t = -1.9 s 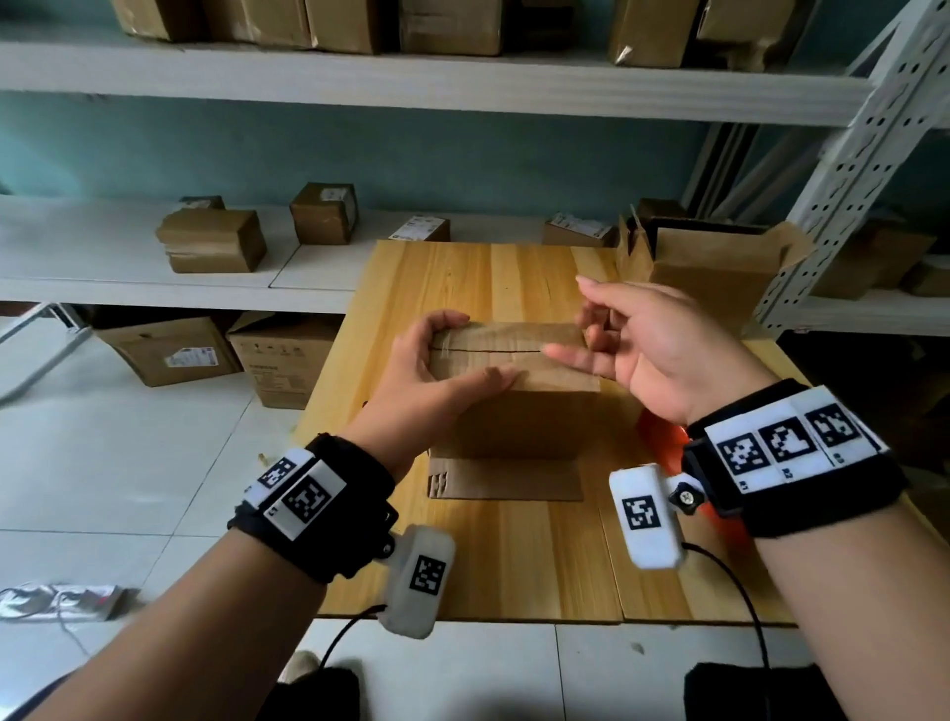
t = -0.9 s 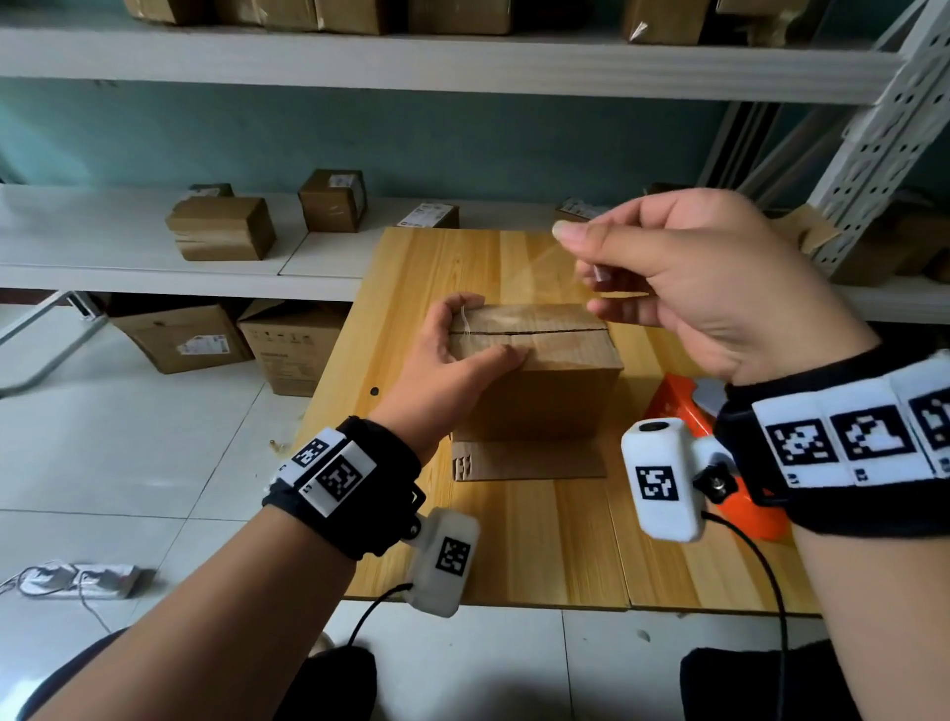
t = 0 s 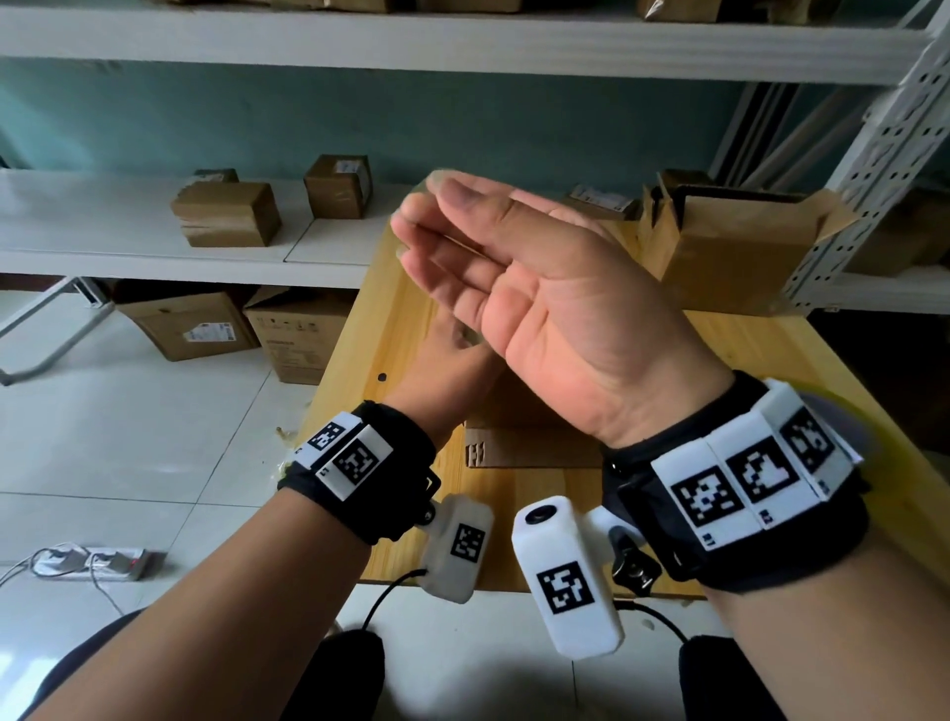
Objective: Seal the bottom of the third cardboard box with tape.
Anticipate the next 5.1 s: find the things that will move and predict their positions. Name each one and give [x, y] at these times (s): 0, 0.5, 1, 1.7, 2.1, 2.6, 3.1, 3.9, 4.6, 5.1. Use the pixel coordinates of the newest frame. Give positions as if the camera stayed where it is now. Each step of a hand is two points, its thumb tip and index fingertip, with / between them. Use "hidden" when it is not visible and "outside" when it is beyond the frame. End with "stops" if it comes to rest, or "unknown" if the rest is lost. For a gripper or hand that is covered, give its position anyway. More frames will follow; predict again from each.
small brown cardboard box: [527, 409] [550, 375] [550, 374] [551, 375] [551, 374] [554, 374] [554, 373] [537, 374] stops
strip of clear tape: [504, 263] [512, 266] [556, 284] [556, 305] [553, 312] [556, 315] [558, 315] [542, 316] stops
left hand: [541, 324]/[511, 279] [543, 336]/[495, 276] [539, 334]/[501, 277] [549, 328]/[509, 292] [541, 331]/[505, 294] [545, 329]/[509, 293] [538, 329]/[509, 292] [513, 332]/[500, 291] stops
right hand: [446, 210]/[430, 192] [648, 111]/[549, 202] [609, 215]/[629, 246] [624, 257]/[642, 295] [621, 275]/[641, 313] [612, 290]/[637, 326] [613, 293]/[632, 319] [613, 295]/[595, 322] [611, 299]/[595, 320] [615, 297]/[606, 317]

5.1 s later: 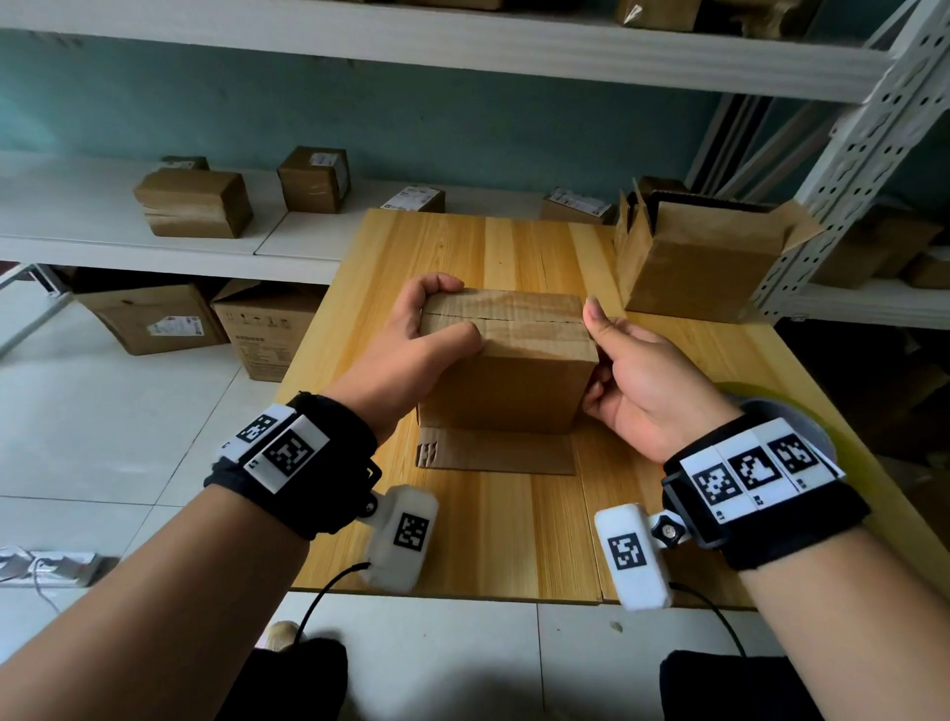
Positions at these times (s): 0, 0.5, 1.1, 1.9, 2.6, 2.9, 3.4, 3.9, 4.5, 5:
small brown cardboard box: [505, 376] [507, 376] [501, 374] [510, 376] [514, 374] [519, 387] [524, 380] [521, 381] [505, 377] [502, 371]
left hand: [482, 334]/[471, 288] [467, 287]/[463, 262] [444, 307]/[440, 282] [498, 286]/[469, 307] [455, 299]/[465, 292] [476, 307]/[445, 314] [467, 308]/[465, 294] [473, 304]/[484, 301] [486, 288]/[433, 280] [475, 287]/[399, 272]
right hand: [585, 299]/[576, 320] [584, 307]/[568, 335] [577, 271]/[558, 311] [521, 289]/[565, 287] [571, 276]/[570, 279] [560, 283]/[558, 277] [491, 337]/[486, 304] [533, 303]/[530, 279] [529, 306]/[565, 289] [538, 299]/[573, 295]

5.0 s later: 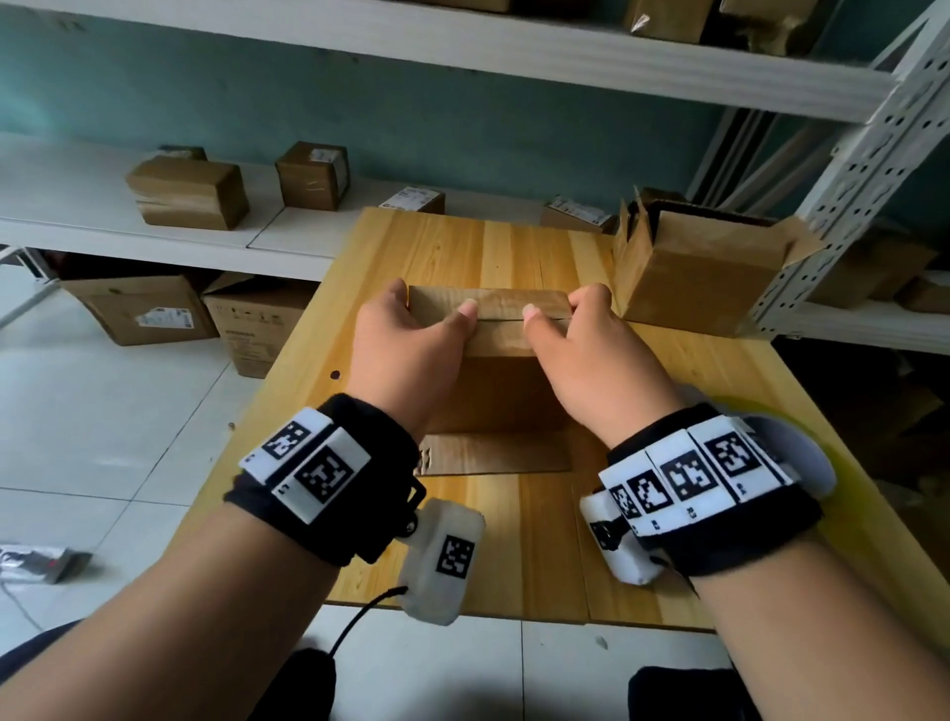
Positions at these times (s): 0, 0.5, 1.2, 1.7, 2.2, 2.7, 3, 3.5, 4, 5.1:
left hand: [470, 287]/[392, 269] [468, 287]/[411, 264] [469, 290]/[408, 263] [467, 295]/[423, 267] [464, 298]/[447, 261] [467, 287]/[451, 252] [460, 288]/[427, 307] [455, 287]/[443, 337] [457, 295]/[470, 280] [454, 290]/[470, 271]
right hand: [534, 303]/[570, 301] [529, 293]/[566, 285] [541, 297]/[586, 303] [502, 299]/[561, 350] [524, 292]/[550, 257] [489, 306]/[563, 271] [472, 329]/[557, 271] [480, 344]/[528, 275] [485, 349]/[487, 295] [536, 296]/[522, 279]

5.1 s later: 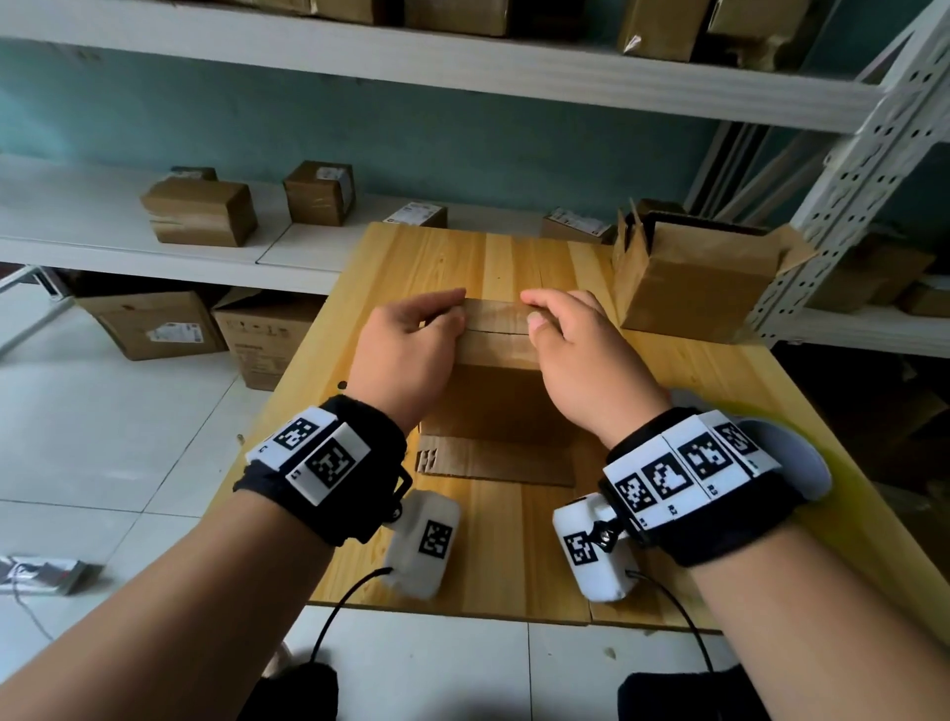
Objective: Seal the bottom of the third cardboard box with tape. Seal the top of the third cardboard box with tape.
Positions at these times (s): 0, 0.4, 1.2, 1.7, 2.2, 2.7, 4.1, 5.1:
small brown cardboard box: [496, 387] [496, 388] [507, 383] [508, 382] [508, 382] [512, 374] stops
orange tape dispenser: [750, 442] [750, 442] [750, 442] [750, 442] [750, 442] [750, 442] [722, 501] [705, 478]
left hand: [456, 301]/[471, 283] [459, 297]/[478, 283] [476, 297]/[485, 280] [493, 299]/[486, 281] [468, 286]/[486, 279] [447, 255]/[439, 263] [664, 423]/[681, 434] [694, 411]/[683, 414]
right hand: [535, 306]/[521, 290] [509, 305]/[516, 294] [538, 301]/[529, 282] [528, 304]/[529, 285] [552, 307]/[536, 275] [553, 289]/[580, 247] [711, 418]/[712, 397] [679, 441]/[725, 400]

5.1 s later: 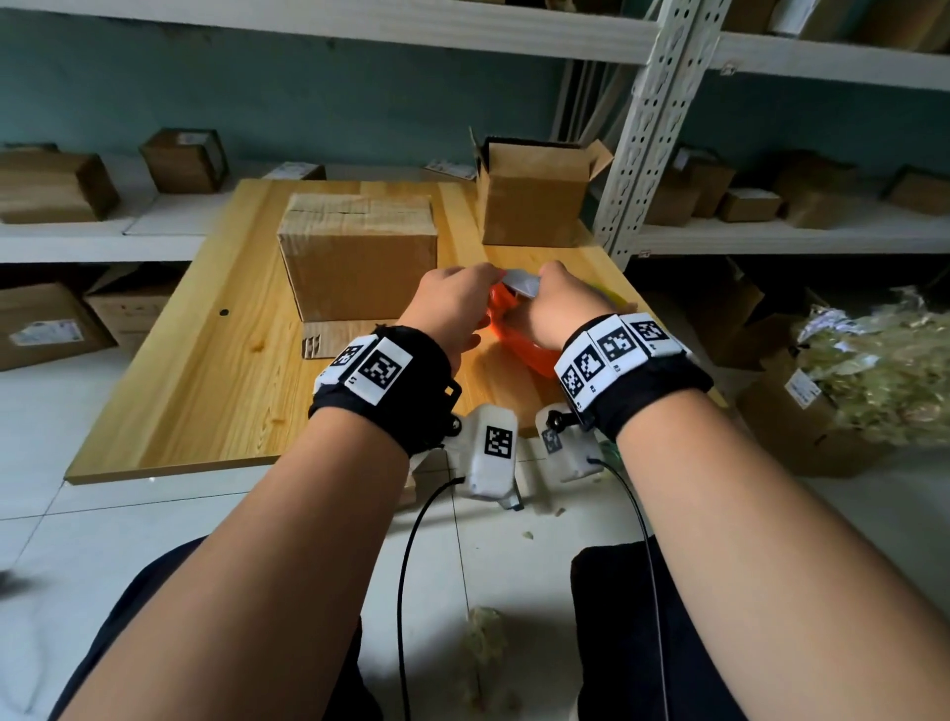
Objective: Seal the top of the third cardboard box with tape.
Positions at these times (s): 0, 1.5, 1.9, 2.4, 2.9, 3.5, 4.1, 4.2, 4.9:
orange tape dispenser: [527, 324] [530, 281] [526, 288] [513, 296] [507, 307] [498, 305] [504, 311] [507, 314] [536, 335]
left hand: [501, 266]/[506, 279] [456, 234]/[485, 271] [459, 263]/[476, 262] [466, 266]/[473, 273] [449, 271]/[464, 278] [437, 257]/[447, 266] [438, 261]/[444, 270] [438, 263]/[446, 273] [381, 247]/[391, 257]
right hand: [512, 306]/[548, 273] [524, 253]/[539, 244] [522, 263]/[527, 253] [506, 271]/[508, 257] [500, 286]/[503, 264] [482, 296]/[496, 269] [488, 310]/[496, 273] [490, 311]/[500, 270] [520, 341]/[529, 288]

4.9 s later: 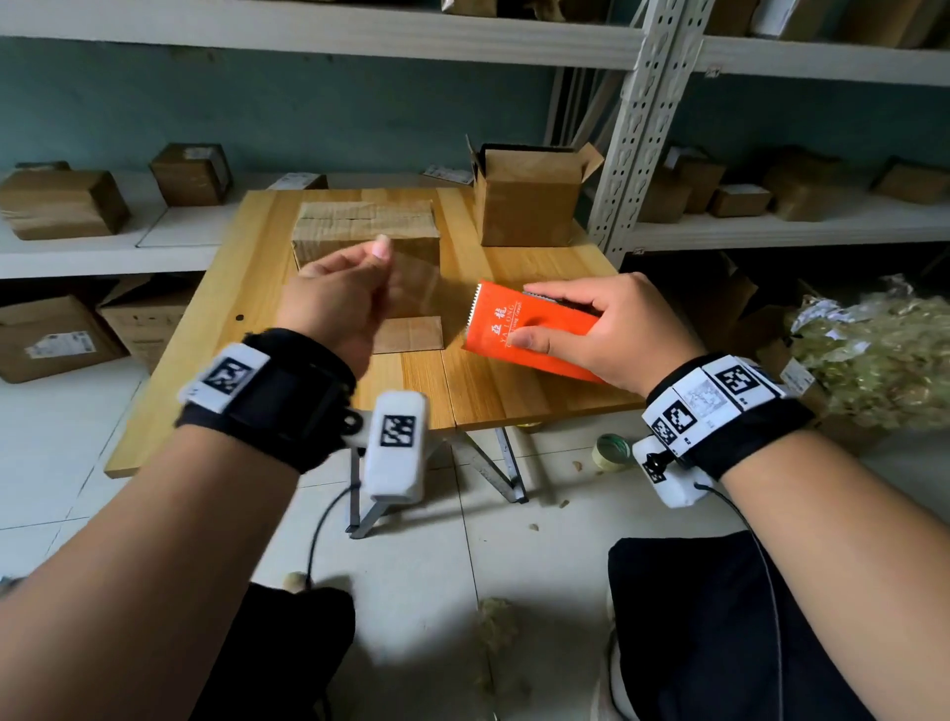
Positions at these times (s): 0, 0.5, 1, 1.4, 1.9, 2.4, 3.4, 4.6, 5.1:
orange tape dispenser: [534, 329] [546, 328] [549, 328] [535, 324] [511, 300] [526, 301] [502, 317] stops
strip of clear tape: [423, 288] [420, 284] [408, 281] [403, 279] [446, 278] [489, 283] [467, 295] [407, 257] [402, 251]
left hand: [388, 251]/[398, 260] [360, 248]/[363, 251] [330, 241]/[335, 245] [330, 236]/[336, 236] [434, 253]/[440, 260] [481, 248]/[488, 264] [444, 256]/[451, 268] [363, 238]/[350, 214] [347, 228]/[337, 217]
right hand: [520, 333]/[527, 285] [533, 316]/[540, 288] [540, 319]/[544, 282] [513, 311]/[527, 289] [485, 276]/[518, 306] [492, 270]/[501, 283] [455, 296]/[492, 294] [469, 269]/[481, 275] [457, 265]/[480, 273]

